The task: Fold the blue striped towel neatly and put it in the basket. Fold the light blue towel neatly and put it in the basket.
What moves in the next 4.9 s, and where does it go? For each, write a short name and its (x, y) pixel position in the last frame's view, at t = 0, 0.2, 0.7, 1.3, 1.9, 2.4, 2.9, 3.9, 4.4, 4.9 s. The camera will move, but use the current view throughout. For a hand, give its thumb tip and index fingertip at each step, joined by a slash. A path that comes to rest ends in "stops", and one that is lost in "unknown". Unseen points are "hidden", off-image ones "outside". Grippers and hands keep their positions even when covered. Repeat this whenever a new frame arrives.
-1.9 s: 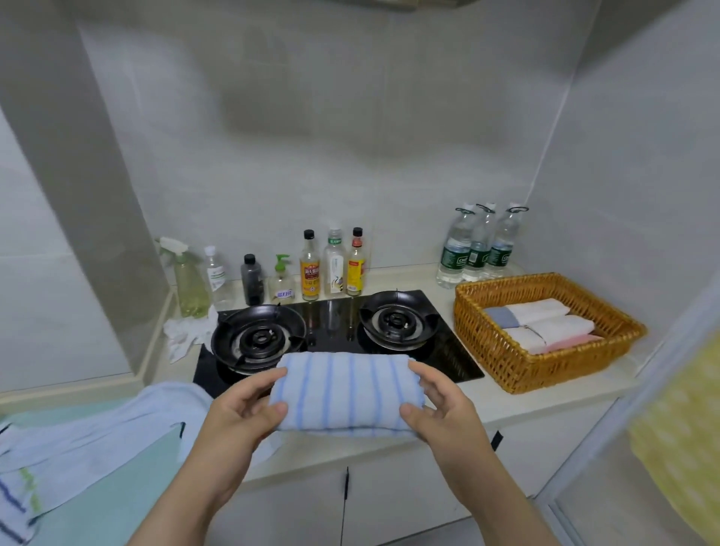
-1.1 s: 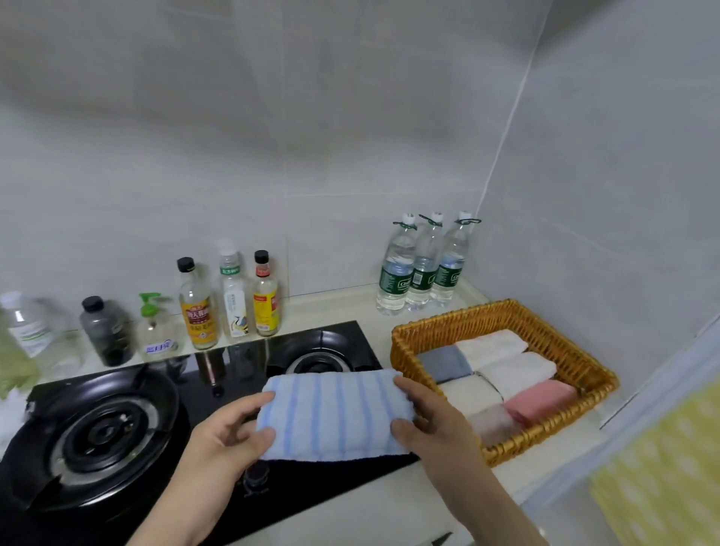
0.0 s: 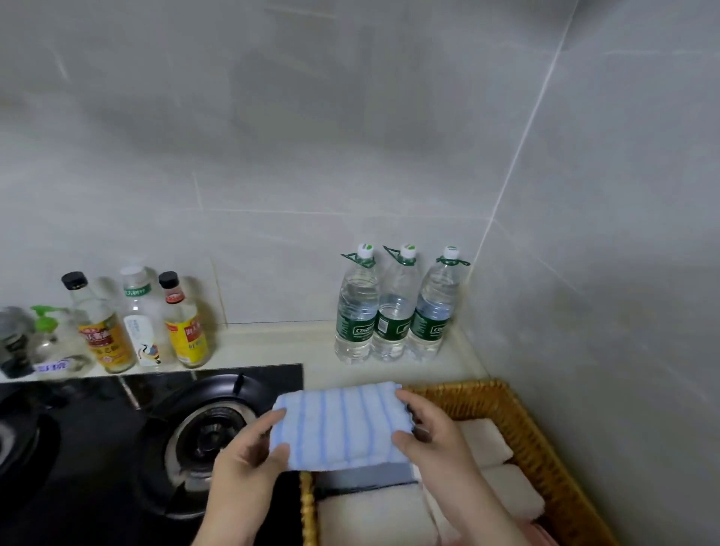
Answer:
blue striped towel: (341, 427) (370, 428) (369, 446) (365, 452) (364, 452) (383, 443) (336, 444) (336, 444) hidden hidden
left hand: (285, 456)/(290, 420) (323, 452)/(334, 414) (356, 468)/(338, 435) (382, 447)/(331, 459) (379, 453)/(332, 455) (408, 440)/(357, 409) outside/(267, 537) unknown
right hand: (395, 439)/(395, 398) (418, 441)/(413, 403) (403, 457)/(401, 424) (397, 460)/(396, 422) (395, 466)/(395, 424) (413, 430)/(411, 403) (357, 472)/(352, 452) unknown

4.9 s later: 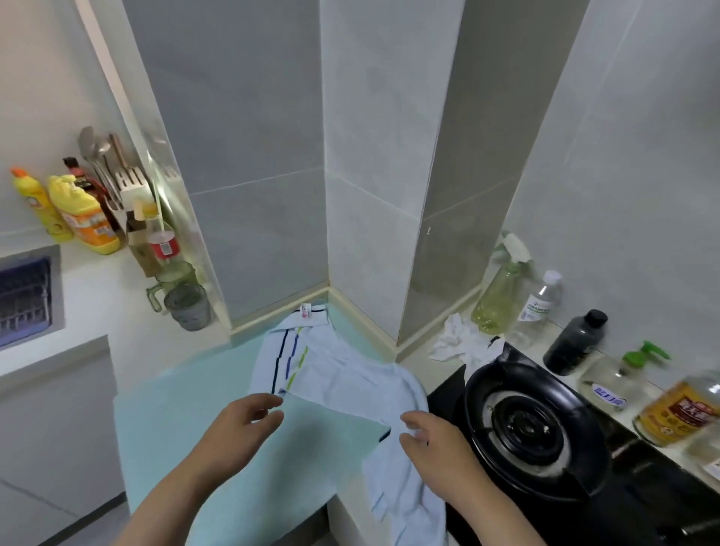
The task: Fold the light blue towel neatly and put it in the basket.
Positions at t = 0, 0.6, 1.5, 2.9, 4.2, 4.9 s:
light blue towel with three colored end stripes: (360, 388) (353, 390) (334, 374) (295, 400) (243, 422) (231, 428)
left hand: (279, 414)/(286, 405) (293, 329)/(302, 320) (273, 309)/(273, 313) (206, 347)/(214, 350) (186, 411)/(182, 417) (189, 419)/(177, 435)
right hand: (403, 433)/(399, 412) (390, 397)/(405, 378) (323, 378)/(325, 374) (318, 427)/(320, 426) (197, 466)/(188, 448) (190, 446)/(149, 437)

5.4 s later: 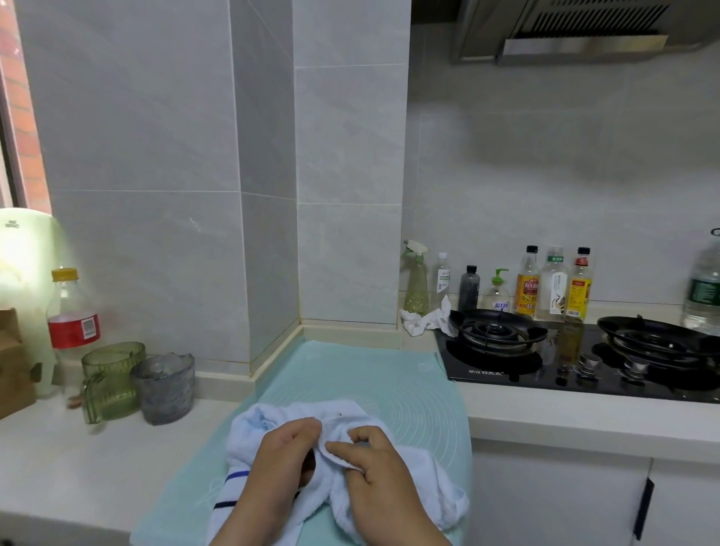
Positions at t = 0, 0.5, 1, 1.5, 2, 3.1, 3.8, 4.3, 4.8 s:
light blue towel with three colored end stripes: (326, 467) (339, 458) (320, 477) (288, 494) (266, 488) (321, 342) (351, 305) (366, 307) (357, 366)
left hand: (325, 428)/(321, 443) (306, 438)/(311, 446) (261, 498)/(260, 513) (203, 542)/outside outside (161, 239)/(180, 246) (190, 184)/(208, 193) (172, 146)/(174, 158) (181, 227)/(179, 234)
right hand: (348, 458)/(319, 456) (403, 408)/(381, 399) (383, 474)/(356, 490) (338, 465)/(292, 486) (301, 440)/(302, 443) (504, 243)/(475, 235) (514, 197)/(520, 206) (569, 156)/(566, 151) (548, 231)/(548, 233)

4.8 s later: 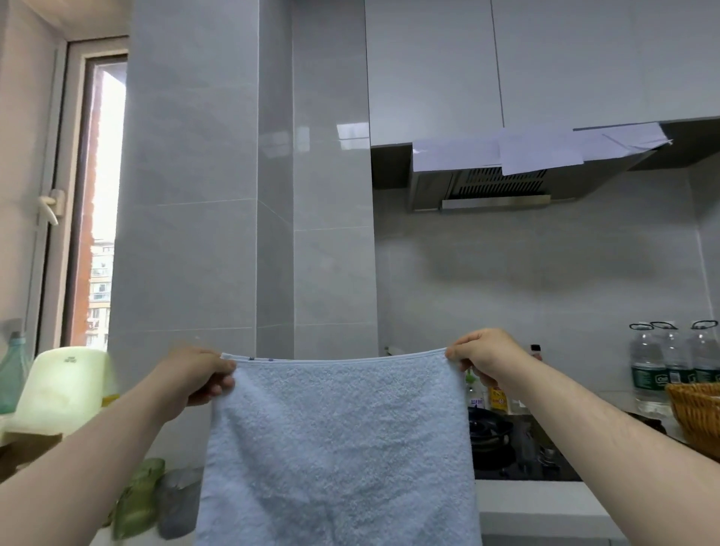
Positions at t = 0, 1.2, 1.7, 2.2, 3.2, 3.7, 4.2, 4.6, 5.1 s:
light blue towel with three colored end stripes: (341, 456) (354, 526) (346, 523) (349, 520) (348, 517) (346, 522) (347, 541) outside outside
left hand: (231, 369)/(229, 373) (325, 482)/(313, 464) (283, 488)/(278, 503) outside (244, 539)/(254, 525) outside outside outside (230, 532)/(234, 544)
right hand: (451, 358)/(451, 359) (383, 485)/(387, 468) (421, 497)/(414, 489) outside/(435, 540) outside (456, 539)/(445, 536) (476, 542)/outside outside (468, 509)/(463, 517)

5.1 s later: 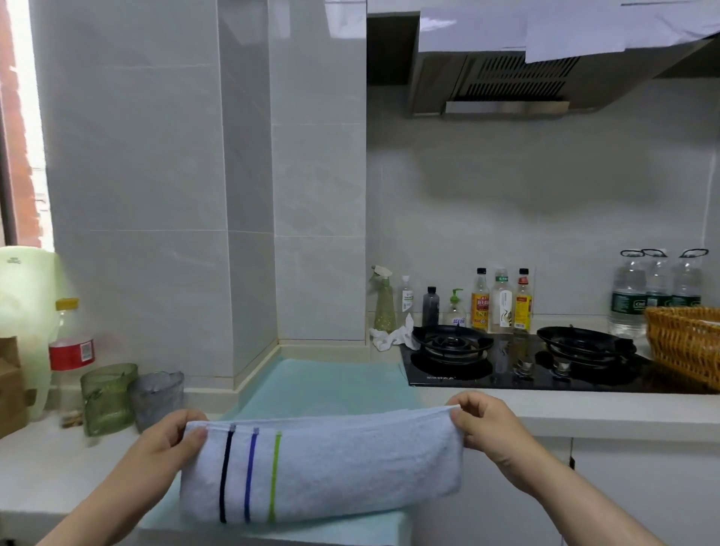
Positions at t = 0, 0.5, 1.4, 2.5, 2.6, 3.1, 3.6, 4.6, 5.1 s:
light blue towel with three colored end stripes: (326, 467) (326, 461) (322, 459) (316, 443) (317, 442) (325, 447) (327, 445) (308, 443) (269, 436)
left hand: (203, 429)/(208, 439) (236, 428)/(233, 437) (246, 412)/(245, 420) (208, 468)/(202, 487) (208, 466)/(201, 484) (244, 434)/(239, 433) (344, 456)/(316, 416) (296, 426)/(313, 393) (233, 429)/(253, 400)
right hand: (451, 410)/(445, 417) (418, 409)/(411, 416) (407, 405)/(403, 408) (414, 438)/(414, 443) (415, 441)/(416, 444) (424, 449)/(420, 434) (408, 426)/(395, 398) (333, 454)/(333, 427) (316, 451)/(310, 420)

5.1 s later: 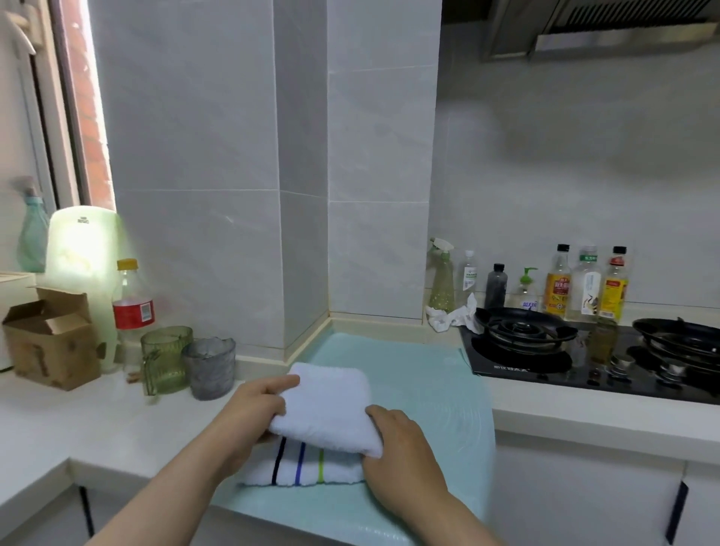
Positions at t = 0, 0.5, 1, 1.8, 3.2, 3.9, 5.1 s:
light blue towel with three colored end stripes: (319, 419) (302, 433) (308, 436) (310, 436) (367, 437) (371, 449) (372, 456)
left hand: (282, 409)/(303, 378) (241, 438)/(259, 404) (291, 424)/(288, 395) (287, 427)/(283, 398) (318, 417)/(324, 408) (343, 432)/(329, 431) (354, 449)/(321, 390)
right hand: (371, 444)/(364, 407) (332, 451)/(333, 413) (332, 426)/(332, 400) (325, 441)/(332, 440) (417, 415)/(405, 410) (404, 434)/(408, 431) (395, 456)/(408, 400)

